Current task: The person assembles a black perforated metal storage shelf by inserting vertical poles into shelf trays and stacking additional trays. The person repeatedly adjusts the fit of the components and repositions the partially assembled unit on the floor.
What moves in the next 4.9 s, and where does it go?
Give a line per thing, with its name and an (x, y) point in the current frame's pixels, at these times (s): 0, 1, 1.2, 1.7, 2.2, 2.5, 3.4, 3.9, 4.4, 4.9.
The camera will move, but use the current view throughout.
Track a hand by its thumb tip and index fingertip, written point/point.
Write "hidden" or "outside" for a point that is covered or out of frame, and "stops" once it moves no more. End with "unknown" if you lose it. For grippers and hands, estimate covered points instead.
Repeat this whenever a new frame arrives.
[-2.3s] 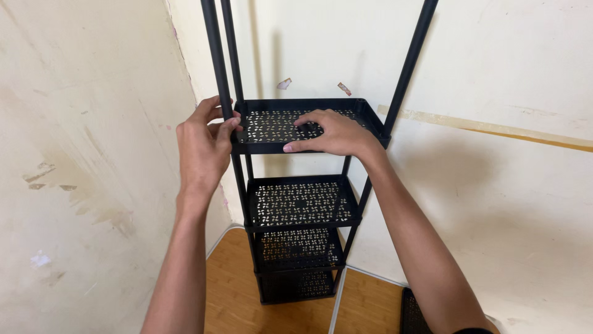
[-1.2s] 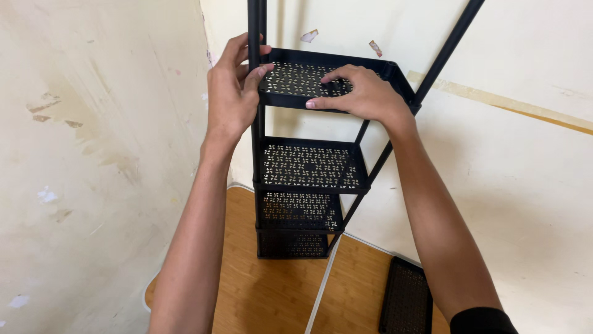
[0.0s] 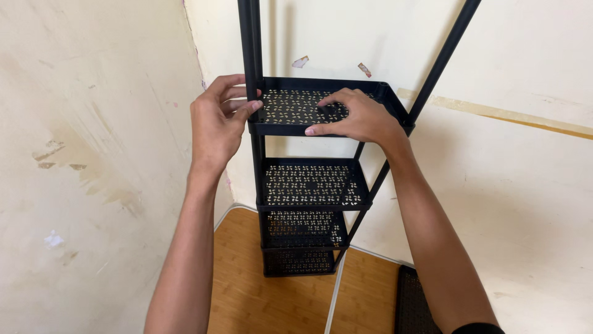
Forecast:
black shelf pole: (247, 51) (241, 28) (243, 32) (246, 32) (247, 26) (243, 32) (244, 35) (239, 40) (237, 28) (239, 38)
left hand: (253, 105)/(247, 80) (253, 109)/(255, 81) (258, 106)/(249, 81) (255, 113)/(254, 89) (257, 103)/(263, 80) (261, 108)/(258, 82) (255, 107)/(251, 76) (252, 108)/(244, 80) (254, 102)/(249, 81) (250, 104)/(243, 76)
right hand: (310, 139)/(324, 110) (311, 141)/(324, 113) (309, 142)/(324, 114) (310, 142)/(323, 115) (309, 142)/(323, 115) (309, 144)/(323, 116) (321, 154)/(313, 116) (319, 154)/(318, 113) (318, 155)/(317, 113) (314, 157)/(318, 109)

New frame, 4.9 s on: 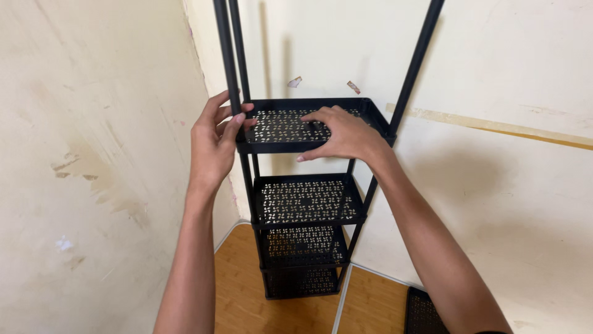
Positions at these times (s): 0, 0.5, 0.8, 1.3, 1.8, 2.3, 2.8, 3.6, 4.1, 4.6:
black shelf pole: (228, 59) (237, 75) (240, 86) (241, 102) (240, 101) (237, 100) (241, 105) (241, 106) (243, 102) (243, 114)
left hand: (239, 116)/(233, 92) (243, 111)/(241, 86) (247, 120)/(239, 98) (244, 117)/(240, 98) (245, 116)/(243, 95) (249, 115)/(247, 90) (249, 128)/(247, 103) (250, 117)/(247, 95) (258, 120)/(244, 93) (252, 120)/(242, 100)
right hand: (302, 166)/(308, 122) (299, 137)/(313, 128) (301, 137)/(312, 127) (304, 137)/(313, 127) (304, 136)/(314, 127) (304, 132)/(315, 123) (322, 120)/(319, 133) (317, 133)/(324, 135) (313, 127)/(319, 130) (316, 129)/(320, 130)

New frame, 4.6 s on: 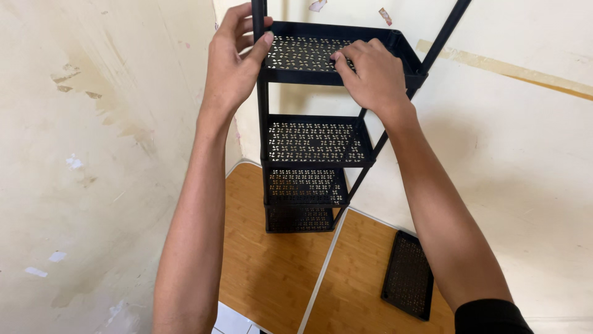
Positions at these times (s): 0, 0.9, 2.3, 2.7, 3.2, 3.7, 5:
black shelf pole: (258, 26) (255, 17) outside outside outside outside (454, 139)
left hand: (269, 35)/(258, 7) (265, 41)/(258, 7) (265, 30)/outside (271, 37)/outside (269, 46)/(256, 18) (322, 34)/(308, 4) (417, 147)/(420, 135)
right hand: (338, 57)/(341, 60) (339, 56)/(342, 57) (340, 55)/(340, 56) (341, 54)/(339, 56) (341, 54)/(342, 57) (356, 26)/(339, 32) (511, 139)/(510, 133)

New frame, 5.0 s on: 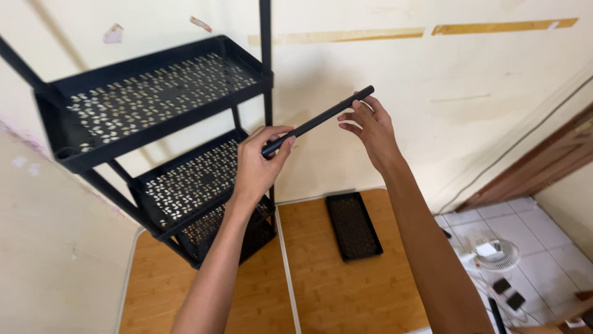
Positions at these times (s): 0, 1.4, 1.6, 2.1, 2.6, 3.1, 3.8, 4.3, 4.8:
black shelf pole: (318, 121) (388, 194) (377, 206) (363, 215) (356, 215) (384, 209) hidden hidden hidden
black shelf pole: (17, 61) (17, 61) (17, 61) (17, 61) (17, 61) (17, 61) (17, 61) (17, 61) outside
left hand: (294, 139)/(291, 127) (373, 190)/(371, 185) (371, 207)/(367, 201) (358, 228)/(357, 213) (355, 229)/(358, 208) (344, 179)/(353, 163) (244, 116)/(256, 105) (86, 58)/(46, 13) (67, 27)/(59, 8)
right hand: (356, 101)/(353, 94) (389, 200)/(384, 189) (380, 215)/(377, 203) (363, 229)/(364, 217) (358, 220)/(359, 207) (346, 170)/(345, 154) (296, 71)/(296, 59) (171, 41)/(163, 29) (157, 83)/(137, 50)

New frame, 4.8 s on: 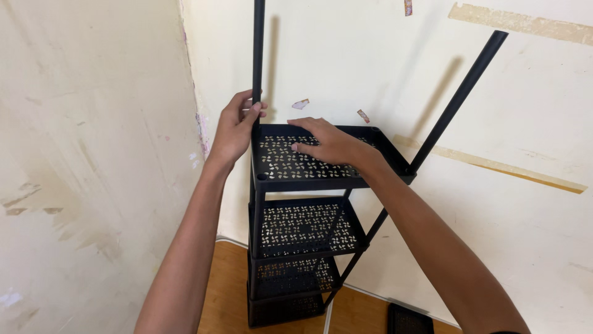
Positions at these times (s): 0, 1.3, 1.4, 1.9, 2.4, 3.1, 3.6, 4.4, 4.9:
black shelf pole: (258, 56) (238, 69) (237, 70) (236, 61) (234, 62) (236, 57) (234, 61) (230, 57) (232, 57)
left hand: (259, 104)/(259, 91) (244, 126)/(243, 108) (242, 126)/(240, 109) (239, 123)/(228, 101) (244, 120)/(249, 110) (239, 117)/(236, 101) (241, 118)/(245, 101) (242, 121)/(235, 99) (237, 127)/(229, 105)
right hand: (292, 149)/(289, 123) (290, 162)/(284, 131) (289, 162)/(283, 132) (286, 159)/(281, 128) (287, 173)/(283, 133) (286, 171)/(293, 134) stops

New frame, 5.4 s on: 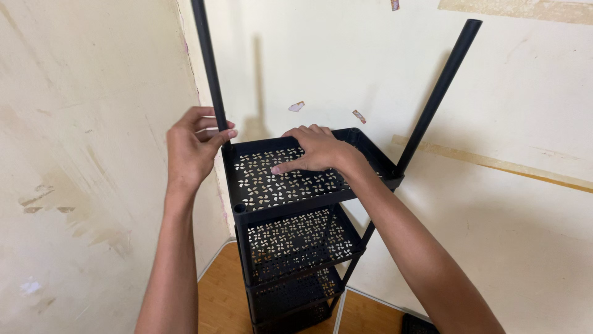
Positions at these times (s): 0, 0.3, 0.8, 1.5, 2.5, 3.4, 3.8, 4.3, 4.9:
black shelf pole: (211, 69) (216, 65) (247, 69) (350, 92) (503, 180) (522, 312) outside outside outside
left hand: (231, 131)/(220, 115) (240, 131)/(226, 112) (247, 125)/(239, 115) (343, 160)/(339, 136) (457, 193)/(457, 181) (531, 285)/(521, 279) outside/(487, 325) outside outside
right hand: (275, 177)/(288, 140) (275, 178)/(288, 141) (274, 173)/(284, 129) (337, 112)/(331, 99) outside/(578, 173) outside/(513, 332) outside outside outside

